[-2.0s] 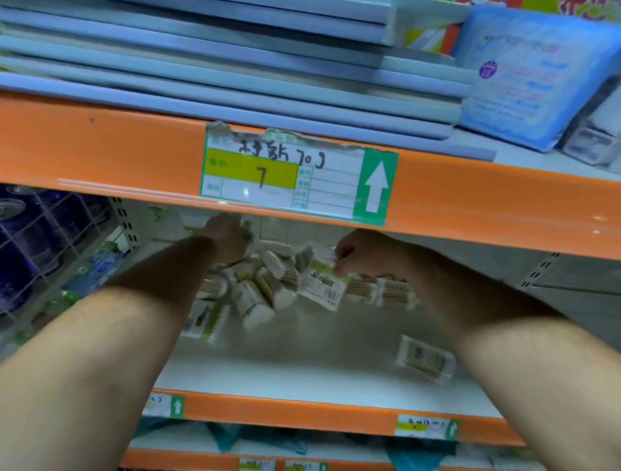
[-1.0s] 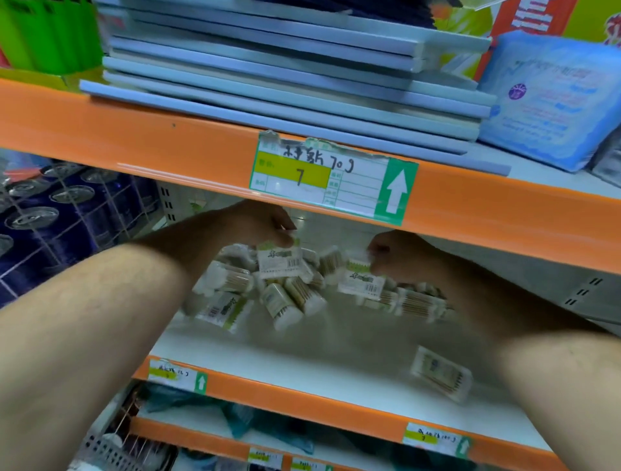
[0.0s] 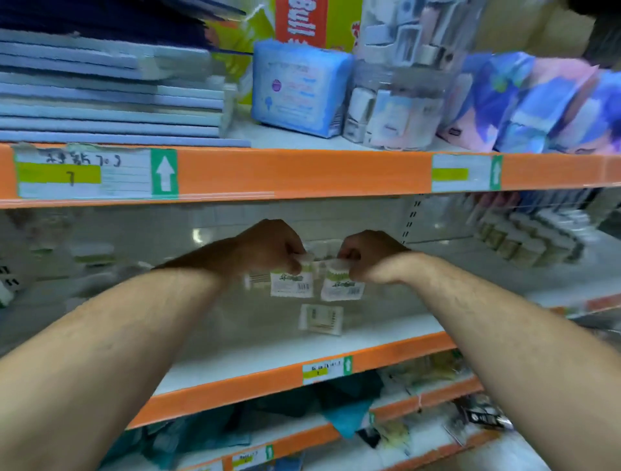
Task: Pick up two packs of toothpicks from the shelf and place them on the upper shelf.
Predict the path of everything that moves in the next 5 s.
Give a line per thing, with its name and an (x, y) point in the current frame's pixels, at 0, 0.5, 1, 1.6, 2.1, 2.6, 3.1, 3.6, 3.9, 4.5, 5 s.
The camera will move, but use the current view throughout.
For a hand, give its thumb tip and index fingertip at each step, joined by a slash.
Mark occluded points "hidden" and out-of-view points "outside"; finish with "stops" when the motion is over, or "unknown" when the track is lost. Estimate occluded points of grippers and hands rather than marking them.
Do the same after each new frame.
green-and-white toothpick pack: (342, 282) outside outside outside outside outside outside outside outside outside (619, 232)
green-and-white toothpick pack: (291, 280) (572, 356) outside outside outside outside (604, 235) (598, 230) stops
left hand: (300, 271)/(305, 259) (576, 348)/(582, 337) outside outside outside outside (606, 229)/(600, 225) (595, 224)/(595, 223) (595, 225)/(603, 224) (606, 224)/(594, 217) outside/(605, 196)
right hand: (352, 271)/(337, 262) outside outside outside outside outside outside outside outside outside outside/(618, 225)

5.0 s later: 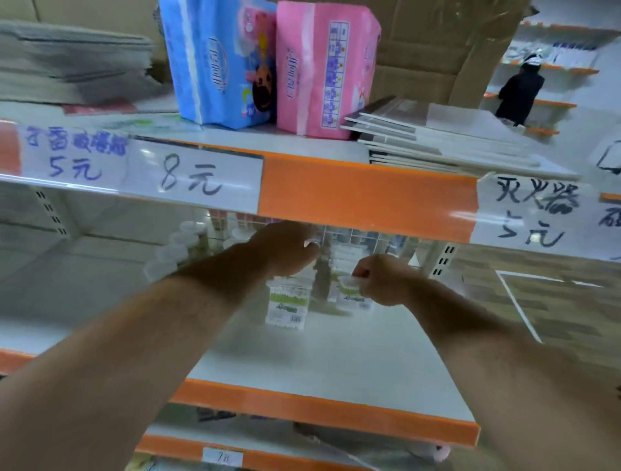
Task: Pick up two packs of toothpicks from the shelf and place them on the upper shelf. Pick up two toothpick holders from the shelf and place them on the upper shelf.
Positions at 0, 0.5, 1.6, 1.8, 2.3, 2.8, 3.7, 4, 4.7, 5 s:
green-and-white toothpick pack: (353, 293) (341, 296) (339, 294) (340, 297) (340, 297) (340, 297) hidden hidden hidden hidden
left hand: (320, 238)/(320, 224) (294, 242)/(295, 224) (298, 248)/(292, 237) (302, 251)/(298, 236) (344, 267)/(343, 238) (316, 293)/(316, 248) outside outside outside outside
right hand: (362, 282)/(354, 281) (358, 276)/(352, 282) (355, 277)/(354, 274) (354, 280)/(354, 270) (360, 272)/(370, 259) (352, 318)/(363, 290) outside outside outside outside

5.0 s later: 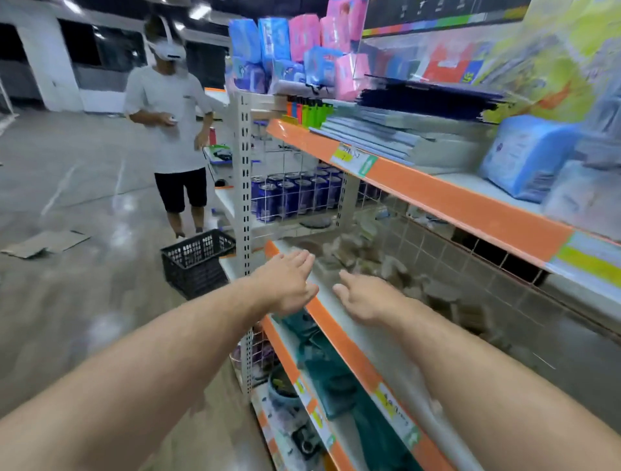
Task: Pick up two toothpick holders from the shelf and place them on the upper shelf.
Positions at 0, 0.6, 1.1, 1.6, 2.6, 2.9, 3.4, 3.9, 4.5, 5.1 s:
clear round toothpick holder: hidden hidden (340, 249) (340, 249) (326, 233) (326, 226) (335, 232) (358, 284) hidden hidden
clear round toothpick holder: hidden hidden hidden hidden (369, 249) (374, 247) (384, 253) (423, 340) hidden hidden
left hand: (316, 279)/(312, 249) (328, 235)/(333, 218) (327, 260)/(338, 260) (332, 249)/(346, 237) (341, 231)/(340, 225) (348, 225)/(332, 222) (367, 237)/(349, 233) (416, 318)/(412, 301) unknown
right hand: (337, 286)/(345, 276) (348, 245)/(355, 241) (363, 257)/(365, 259) (368, 264)/(369, 263) (363, 253)/(377, 237) (364, 243)/(380, 230) (377, 253)/(389, 235) (414, 336)/(444, 332) unknown

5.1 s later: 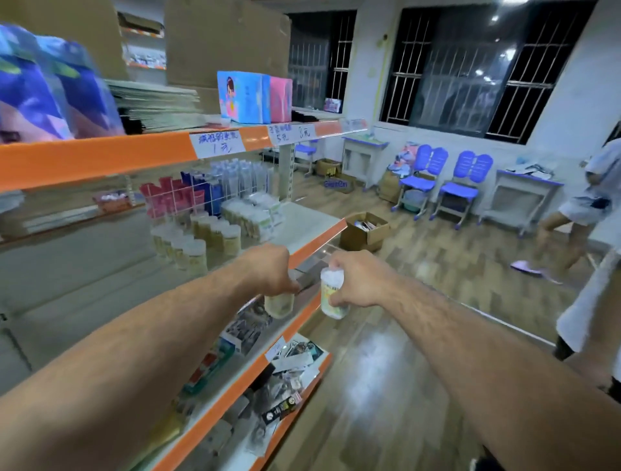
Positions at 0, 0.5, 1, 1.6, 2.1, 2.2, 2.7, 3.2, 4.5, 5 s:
clear round toothpick holder: (279, 301) (240, 248) (157, 255) (159, 239) (159, 242) (159, 243) (141, 237) stops
clear round toothpick holder: (333, 292) (273, 231) (220, 225) (220, 213) (214, 213) (214, 214) (218, 215) (166, 231) (135, 251) (134, 248)
left hand: (296, 281)/(275, 278) (254, 240)/(240, 235) (159, 250)/(137, 252) (152, 243)/(139, 241) (147, 244)/(135, 244) (145, 244)/(134, 244) (149, 240)/(132, 236) (124, 243)/(97, 233) (92, 272)/(58, 265) unknown
right hand: (329, 301)/(331, 266) (271, 239)/(272, 219) (218, 236)/(209, 219) (220, 224)/(211, 206) (214, 225)/(205, 205) (216, 225)/(207, 207) (221, 227)/(211, 209) (163, 243)/(149, 221) (136, 255)/(135, 242) (136, 253)/(135, 242)

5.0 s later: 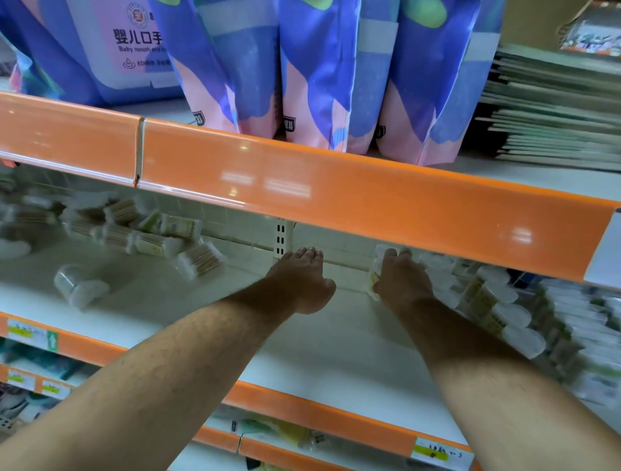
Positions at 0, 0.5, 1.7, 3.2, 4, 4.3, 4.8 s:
clear round toothpick holder: hidden hidden (7, 238) (7, 238) (6, 240) outside outside
right hand: (379, 280)/(390, 267) (372, 280)/(394, 267) (284, 348)/(290, 305) outside outside/(11, 236) outside outside

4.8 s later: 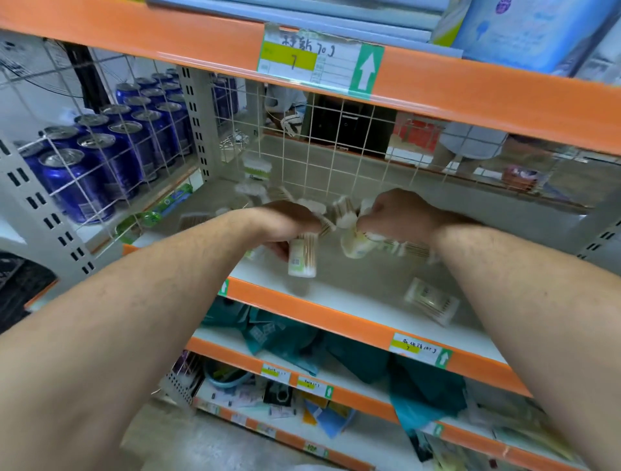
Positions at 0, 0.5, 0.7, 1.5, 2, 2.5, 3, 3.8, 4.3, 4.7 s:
clear round toothpick holder: (303, 253) (307, 255) (316, 248) (491, 290) outside outside outside outside outside outside
clear round toothpick holder: (358, 242) (365, 243) (370, 244) (594, 348) outside hidden outside outside outside outside
left hand: (320, 224)/(317, 230) (326, 222)/(308, 235) (314, 242)/(308, 233) (513, 291)/(494, 270) outside unknown
right hand: (363, 224)/(385, 229) (368, 230)/(374, 225) (370, 239)/(369, 227) (588, 314)/(612, 329) outside unknown

